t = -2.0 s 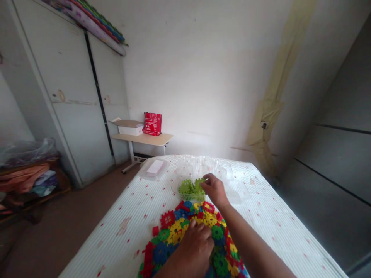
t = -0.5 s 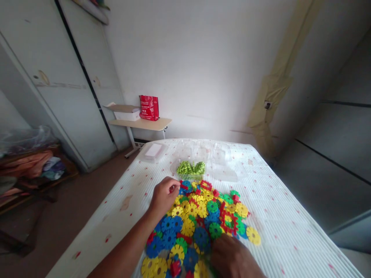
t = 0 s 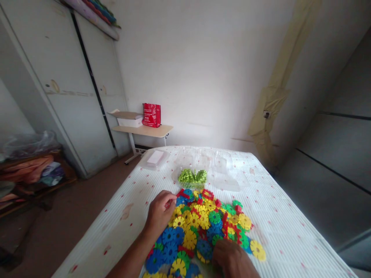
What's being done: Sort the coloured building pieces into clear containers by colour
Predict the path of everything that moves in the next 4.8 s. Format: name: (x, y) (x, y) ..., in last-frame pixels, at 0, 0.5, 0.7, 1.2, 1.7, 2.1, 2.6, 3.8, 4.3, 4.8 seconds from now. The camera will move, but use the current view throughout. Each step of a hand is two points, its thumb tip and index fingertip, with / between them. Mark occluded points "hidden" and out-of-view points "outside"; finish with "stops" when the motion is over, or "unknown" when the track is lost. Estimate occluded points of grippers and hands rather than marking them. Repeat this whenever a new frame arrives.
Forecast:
light green building piece: hidden (213, 209) (199, 177) hidden hidden hidden hidden hidden hidden hidden
left hand: (174, 200)/(177, 201) (167, 200)/(171, 201) (168, 201)/(171, 202) (172, 211)/(176, 207) (181, 231)/(194, 214) (170, 215)/(180, 218) (168, 241)/(173, 210) (159, 216)/(163, 210) (160, 211)/(164, 209) (167, 215)/(171, 205)
right hand: (220, 267)/(219, 272) (216, 201)/(215, 204) (201, 174)/(201, 177) (202, 180)/(202, 184) (217, 232)/(207, 219) (241, 231)/(233, 227) (204, 237)/(195, 221) (175, 237)/(176, 237) (179, 230)/(181, 233) (189, 206)/(188, 212)

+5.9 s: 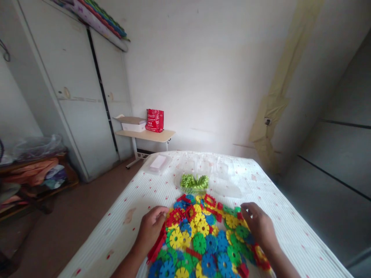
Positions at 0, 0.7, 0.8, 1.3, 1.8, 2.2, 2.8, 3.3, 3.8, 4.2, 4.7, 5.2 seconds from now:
small red toothed frame piece: (210, 201) (209, 200) (210, 200) (225, 181) (227, 189) (227, 189) (227, 189) hidden hidden hidden hidden hidden
short red building piece: hidden hidden hidden (182, 197) (197, 189) (227, 180) hidden hidden hidden hidden hidden hidden
small red cube connector: hidden hidden hidden (221, 208) (221, 208) (221, 208) (223, 201) (225, 195) hidden hidden hidden hidden
small red cube connector: hidden (240, 216) (240, 216) (240, 216) (240, 216) (240, 216) (240, 216) (240, 216) (240, 216) (229, 191) (234, 189) (238, 187)
left hand: (165, 213)/(169, 213) (179, 205)/(186, 199) (180, 205)/(184, 201) (179, 200)/(179, 202) (196, 192)/(196, 193) (223, 177)/(221, 173) (172, 198)/(175, 197) (172, 204)/(181, 194) (173, 203)/(181, 195) (173, 203)/(182, 196) (173, 204)/(181, 196) (174, 200)/(176, 202)
right hand: (242, 209)/(241, 210) (214, 206)/(212, 207) (215, 206)/(213, 207) (229, 188)/(225, 187) (262, 200)/(258, 200) (265, 204)/(261, 204) (221, 219)/(219, 215) (224, 195)/(224, 195) (230, 180)/(232, 181) (232, 183)/(230, 191) (235, 183)/(236, 180) (263, 210)/(259, 212)

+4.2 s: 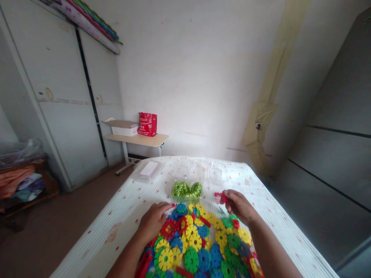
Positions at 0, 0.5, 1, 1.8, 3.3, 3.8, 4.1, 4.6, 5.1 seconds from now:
small red cube connector: (223, 198) (228, 196) (232, 194) (232, 194) hidden hidden hidden hidden hidden
red stick piece: (170, 207) (170, 207) (170, 208) (227, 192) hidden hidden hidden hidden hidden
red square frame piece: (259, 267) (259, 267) (259, 267) (259, 267) (259, 267) (259, 267) (259, 268) (242, 189) (230, 191)
red toothed ring piece: hidden hidden hidden hidden hidden hidden hidden (170, 229) (181, 224)
left hand: (164, 215)/(174, 205) (164, 215)/(173, 205) (166, 211)/(167, 212) (209, 193)/(211, 192) (206, 222)/(210, 225) (214, 194)/(212, 189) (173, 215)/(175, 217) (160, 223)/(161, 223) (179, 229)/(186, 218)
right hand: (225, 190)/(223, 199) (229, 190)/(230, 187) (257, 218)/(253, 219) (250, 218)/(246, 216) (257, 219)/(253, 221) (261, 222)/(257, 225) (264, 262)/(260, 260) (247, 191)/(248, 189) (261, 222)/(256, 218)

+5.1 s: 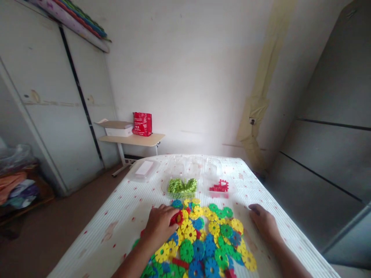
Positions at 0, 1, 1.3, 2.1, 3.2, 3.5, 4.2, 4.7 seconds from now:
red toothed ring piece: (176, 219) (216, 188) (216, 188) hidden hidden hidden hidden hidden
clear plastic container: (219, 192) (219, 192) (219, 192) (219, 192) (225, 203) (223, 203) (215, 190) (215, 190)
left hand: (175, 224)/(181, 213) (201, 186)/(201, 184) (165, 209)/(167, 208) (150, 219)/(152, 217) (173, 215)/(175, 214) (167, 215)/(169, 215) (163, 216)/(166, 216) (227, 262)/(228, 266)
right hand: (252, 212)/(249, 209) (247, 213)/(243, 213) (239, 221)/(237, 225) (243, 232)/(240, 232) (244, 202)/(242, 194) (238, 199)/(236, 194) (226, 185)/(228, 185) (249, 204)/(247, 201)

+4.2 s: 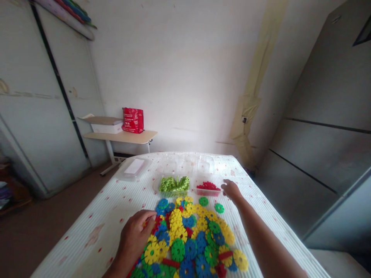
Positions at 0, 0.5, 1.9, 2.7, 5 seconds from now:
red stick piece: (170, 263) (170, 263) (170, 263) (178, 233) hidden
left hand: (154, 217)/(156, 216) (217, 258)/(219, 263) (163, 243)/(169, 244) (172, 239)/(172, 243) (153, 235)/(155, 227)
right hand: (218, 182)/(220, 183) (240, 200)/(237, 198) outside (235, 197)/(233, 201) (227, 249)/(224, 229)

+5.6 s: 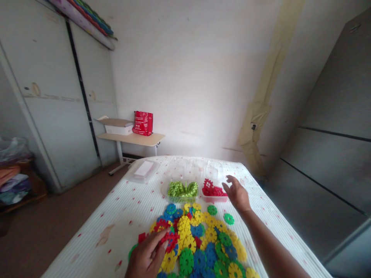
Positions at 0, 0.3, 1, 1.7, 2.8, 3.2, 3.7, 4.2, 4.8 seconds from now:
red toothed frame piece: (169, 239) (192, 223) hidden hidden hidden hidden hidden hidden hidden
small red building piece: hidden hidden (198, 242) (198, 242) (201, 235) hidden hidden hidden hidden
left hand: (166, 243)/(171, 232) (187, 222)/(195, 218) (190, 212)/(189, 213) (201, 184)/(204, 179) (147, 263)/(149, 257) (143, 271)/(151, 260) (143, 264)/(151, 260) (146, 253)/(152, 254) (147, 251)/(152, 254)
right hand: (225, 184)/(227, 178) (248, 202)/(246, 200) (250, 208)/(245, 206) (250, 208)/(245, 207) (206, 233)/(203, 233) (203, 203)/(201, 199) (196, 245)/(194, 239) (191, 237)/(185, 226) (208, 235)/(209, 240)

